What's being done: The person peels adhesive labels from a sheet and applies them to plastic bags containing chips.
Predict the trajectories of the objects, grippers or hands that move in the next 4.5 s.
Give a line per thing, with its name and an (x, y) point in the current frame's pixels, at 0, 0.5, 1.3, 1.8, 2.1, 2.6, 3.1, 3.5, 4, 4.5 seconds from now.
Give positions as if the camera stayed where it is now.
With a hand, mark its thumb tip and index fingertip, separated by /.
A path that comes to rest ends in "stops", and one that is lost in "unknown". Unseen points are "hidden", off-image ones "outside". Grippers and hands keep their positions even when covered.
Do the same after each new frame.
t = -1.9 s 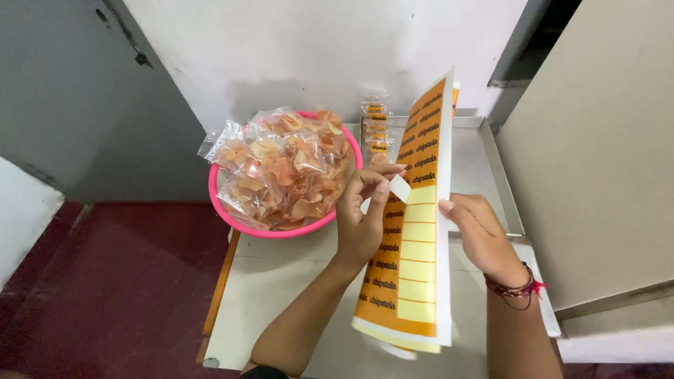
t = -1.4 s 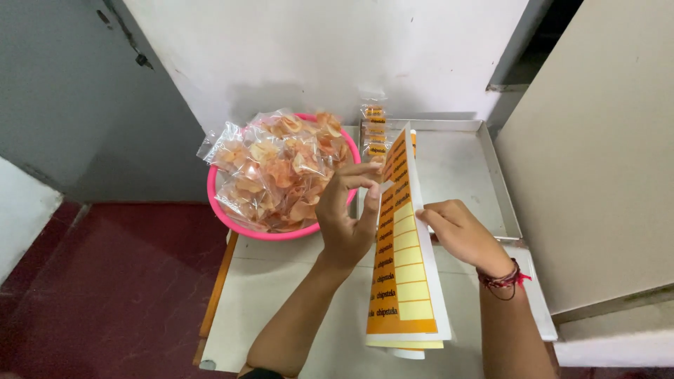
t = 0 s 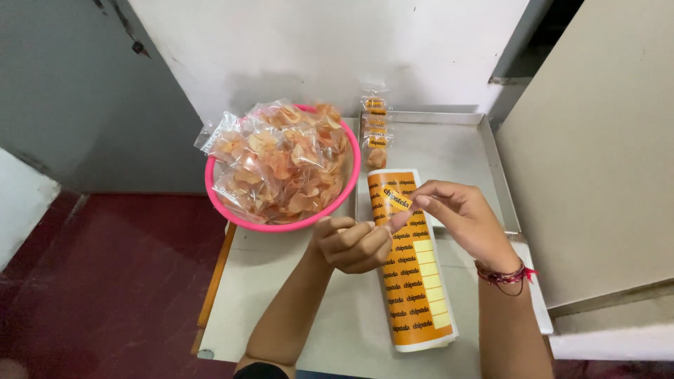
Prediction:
orange chipstela sticker: (397, 197) (399, 199) (453, 167) (450, 167) (447, 120) (472, 118) (494, 118) (467, 126) (474, 123) (485, 120)
small clear bag of chips: (307, 151) (307, 151) (303, 148) (323, 160) (364, 208) (342, 280) (336, 286) (379, 246) (441, 214) (434, 198)
left hand: (403, 214)/(385, 233) (407, 213)/(387, 233) (336, 175)/(319, 148) (339, 163)/(332, 147) (369, 174)/(369, 156) (377, 293)/(380, 251) (339, 298)/(345, 281) (375, 210)/(387, 196) (429, 181)/(434, 158) (431, 195)/(434, 181)
right hand: (420, 197)/(406, 205) (413, 198)/(410, 203) (475, 168)/(472, 179) (471, 170)/(467, 180) (439, 171)/(448, 139) (473, 162)/(481, 134) (496, 165)/(499, 139) (474, 174)/(479, 140) (447, 194)/(483, 140) (452, 182)/(494, 139)

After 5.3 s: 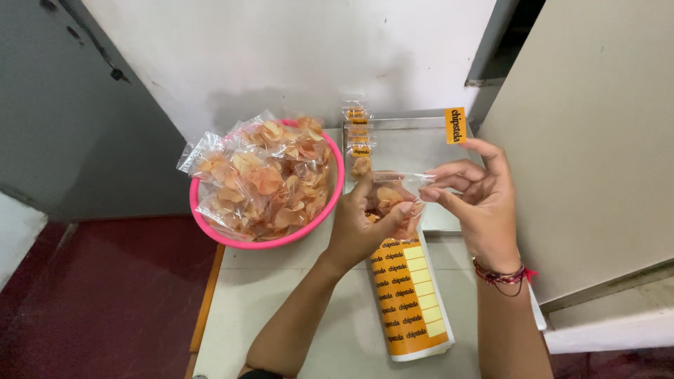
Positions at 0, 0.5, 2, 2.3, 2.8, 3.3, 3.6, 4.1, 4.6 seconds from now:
orange chipstela sticker: (455, 125) (449, 127) (413, 195) (413, 195) (414, 196) (413, 195) stops
left hand: (409, 208)/(403, 184) (409, 209)/(396, 162) (388, 194)/(410, 197) (398, 204)/(408, 204) (396, 196)/(398, 207) stops
right hand: (430, 192)/(464, 143) (428, 197)/(460, 144) (430, 186)/(430, 198) (427, 187)/(430, 200) (428, 186)/(431, 200) (427, 186)/(430, 199) (425, 184)/(429, 197) (420, 184)/(426, 196) (412, 188)/(426, 196)

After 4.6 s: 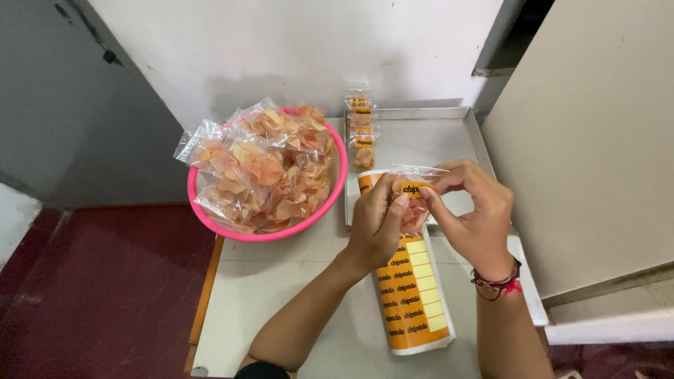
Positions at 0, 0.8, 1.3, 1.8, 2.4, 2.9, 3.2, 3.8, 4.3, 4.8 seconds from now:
orange chipstela sticker: (417, 189) (407, 187) (403, 187) (399, 187) (398, 187) (419, 178) (421, 181) (423, 186) (421, 184) (436, 177)
small clear bag of chips: (412, 201) (404, 199) (401, 199) (399, 197) (398, 201) (417, 191) (423, 195) (423, 198) (421, 196) (434, 189)
left hand: (401, 191)/(406, 201) (394, 193)/(399, 199) (397, 183)/(399, 199) (393, 186)/(394, 201) (378, 175)/(390, 203) (398, 177)/(409, 189) (414, 191)/(410, 186) (413, 192)/(412, 184) (402, 194)/(410, 184) (424, 207)/(416, 194)
right hand: (421, 184)/(435, 192) (409, 189)/(423, 192) (405, 190)/(417, 190) (403, 191)/(416, 191) (408, 182)/(416, 195) (435, 168)/(442, 181) (438, 169)/(443, 179) (436, 179)/(443, 187) (435, 177)/(443, 184) (452, 167)/(455, 155)

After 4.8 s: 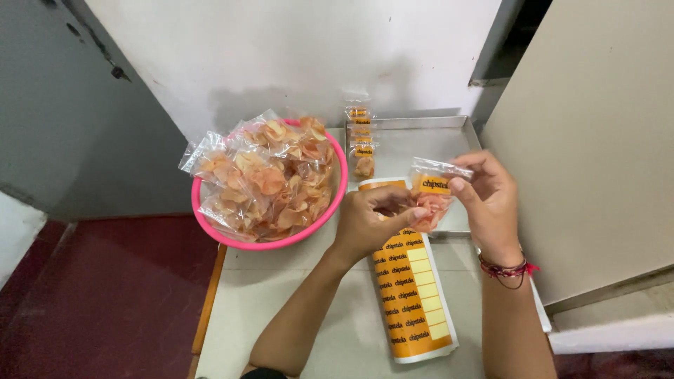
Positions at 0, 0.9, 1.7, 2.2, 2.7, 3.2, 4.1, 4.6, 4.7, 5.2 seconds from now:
orange chipstela sticker: (435, 184) (460, 196) (435, 187) (425, 182) (419, 190) (421, 192) (417, 188) (415, 187) (415, 187) (413, 192)
small clear bag of chips: (433, 196) (450, 204) (430, 199) (422, 192) (418, 201) (419, 203) (416, 200) stops
left hand: (423, 213)/(415, 201) (432, 217)/(427, 198) (424, 219)/(416, 199) (426, 213)/(410, 195) (417, 197)/(412, 190) (413, 196)/(413, 189) (409, 192)/(409, 189) (401, 195)/(403, 189) (401, 195)/(404, 189) (413, 196)/(406, 190)
right hand: (451, 174)/(454, 162) (452, 168)/(453, 180) (451, 178)/(438, 169) (439, 181)/(441, 182) (432, 180)/(435, 188) (435, 181)/(444, 197) (429, 191)/(434, 194) (426, 189)/(431, 191) (427, 189)/(431, 192) (423, 186)/(426, 187)

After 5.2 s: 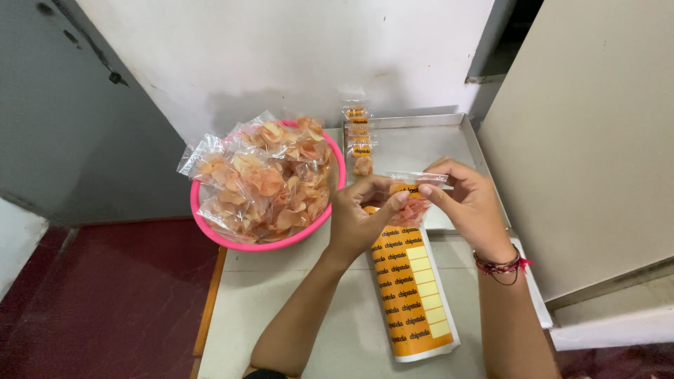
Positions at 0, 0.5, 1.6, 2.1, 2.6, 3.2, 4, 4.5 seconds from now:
orange chipstela sticker: (409, 191) (408, 194) (411, 200) (414, 197) (407, 191) (407, 197) (416, 193) (425, 191)
small clear bag of chips: (409, 201) (406, 204) (408, 206) (414, 207) (407, 201) (404, 205) (415, 203) (424, 203)
left hand: (408, 195)/(402, 190) (404, 190)/(401, 188) (407, 189)/(404, 193) (409, 195)/(406, 196) (406, 196)/(393, 200) (405, 198)/(401, 190) (409, 199)/(406, 182) (400, 198)/(407, 180)
right hand: (419, 184)/(421, 186) (411, 188)/(420, 199) (409, 196)/(413, 197) (415, 191)/(426, 201) (415, 186)/(424, 194) (416, 192)/(427, 204) (424, 192)/(430, 200) (431, 188)/(438, 195)

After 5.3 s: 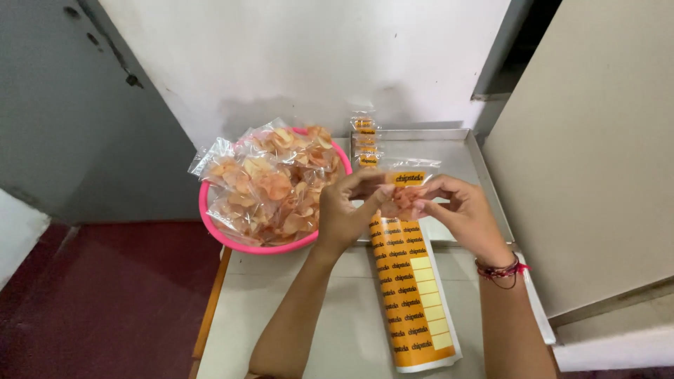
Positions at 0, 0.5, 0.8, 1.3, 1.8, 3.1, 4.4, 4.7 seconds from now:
orange label sheets: (412, 276) (402, 272) (413, 290) (412, 288) (411, 290) (395, 262) (397, 271) (398, 271)
orange chipstela sticker: (409, 178) (414, 137) (383, 159) (366, 169) (365, 170) (371, 173) stops
small clear bag of chips: (405, 191) (409, 146) (379, 170) (367, 180) (366, 181) (370, 175) stops
left hand: (394, 187)/(388, 174) (411, 238)/(393, 198) (424, 272)/(409, 228) (408, 267)/(384, 232) (400, 262)/(371, 232) (373, 234)/(365, 221) (381, 237)/(371, 226) (382, 239)/(371, 227)
right hand: (416, 202)/(415, 193) (417, 158)/(418, 149) (393, 177)/(391, 173) (376, 185)/(375, 178) (378, 181)/(385, 184) (469, 161)/(462, 170) (483, 285)/(525, 276) (492, 279)/(530, 272)

